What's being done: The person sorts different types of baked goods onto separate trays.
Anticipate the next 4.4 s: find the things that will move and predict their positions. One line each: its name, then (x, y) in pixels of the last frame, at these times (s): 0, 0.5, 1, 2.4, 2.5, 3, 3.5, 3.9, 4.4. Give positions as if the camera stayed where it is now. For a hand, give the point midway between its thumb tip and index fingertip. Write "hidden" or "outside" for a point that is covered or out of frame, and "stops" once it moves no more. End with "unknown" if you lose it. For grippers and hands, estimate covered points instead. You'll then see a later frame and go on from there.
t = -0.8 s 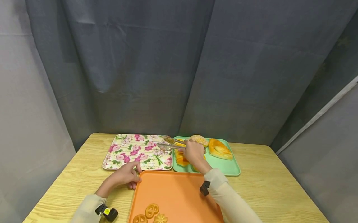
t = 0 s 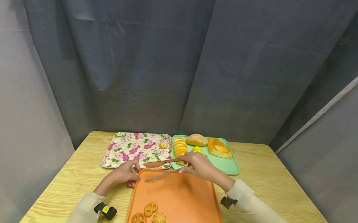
metal tongs: (167, 168) (164, 189) (163, 191) (164, 141) (164, 140) (163, 141) stops
brown pretzel-shaped cookie: (150, 209) (150, 209) (149, 207) (151, 141) (151, 139) (152, 140) (152, 144) (151, 148) (151, 147)
right hand: (183, 165) (181, 181) (179, 183) (180, 142) (180, 141) (176, 141) stops

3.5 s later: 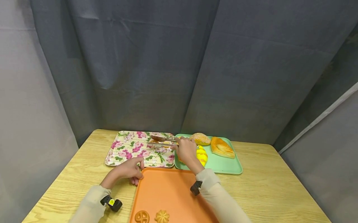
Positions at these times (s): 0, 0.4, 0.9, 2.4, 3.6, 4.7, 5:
metal tongs: (166, 142) (165, 142) (167, 143) (158, 196) (157, 199) (156, 194) (158, 187)
brown pretzel-shaped cookie: (142, 217) (142, 217) (142, 217) (142, 217) (141, 211) (140, 206) (142, 195)
right hand: (178, 142) (177, 141) (178, 142) (176, 190) (175, 191) (175, 188) (177, 180)

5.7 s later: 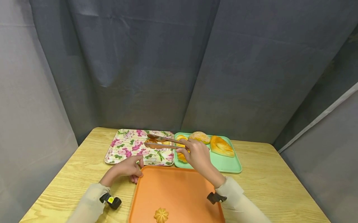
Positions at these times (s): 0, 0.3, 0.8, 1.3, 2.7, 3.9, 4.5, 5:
metal tongs: (167, 143) (162, 142) (156, 145) (155, 147) (171, 153) (176, 198) (174, 194) (175, 190)
brown pretzel-shaped cookie: (150, 141) (148, 140) (144, 144) (143, 147) stops
flower-shaped golden cookie: (161, 215) (161, 215) (161, 215) (161, 215) (161, 215) (161, 215) (159, 208) (161, 202)
right hand: (182, 146) (177, 144) (171, 144) (170, 146) (186, 155) (191, 189) (189, 187) (191, 183)

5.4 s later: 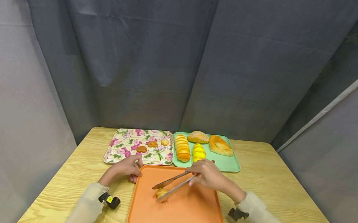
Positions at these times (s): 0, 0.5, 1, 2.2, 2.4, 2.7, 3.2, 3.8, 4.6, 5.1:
metal tongs: (175, 183) (175, 170) (174, 150) (171, 148) (170, 148) (170, 148) (170, 150) (170, 149) (178, 150) (210, 162)
flower-shaped golden cookie: (162, 194) (161, 176) (160, 152) (159, 150) (158, 150) (158, 150) (158, 153) stops
right hand: (191, 176) (192, 165) (192, 150) (185, 147) (184, 148) (184, 148) (183, 149) (183, 149) (194, 150) (223, 160)

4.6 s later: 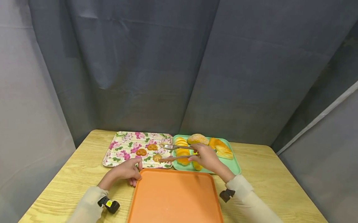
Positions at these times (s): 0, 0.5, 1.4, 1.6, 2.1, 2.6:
metal tongs: (178, 153) (211, 164) (239, 182) (238, 183) stops
right hand: (194, 153) (224, 163) (251, 178) (250, 179) (249, 181) (249, 182)

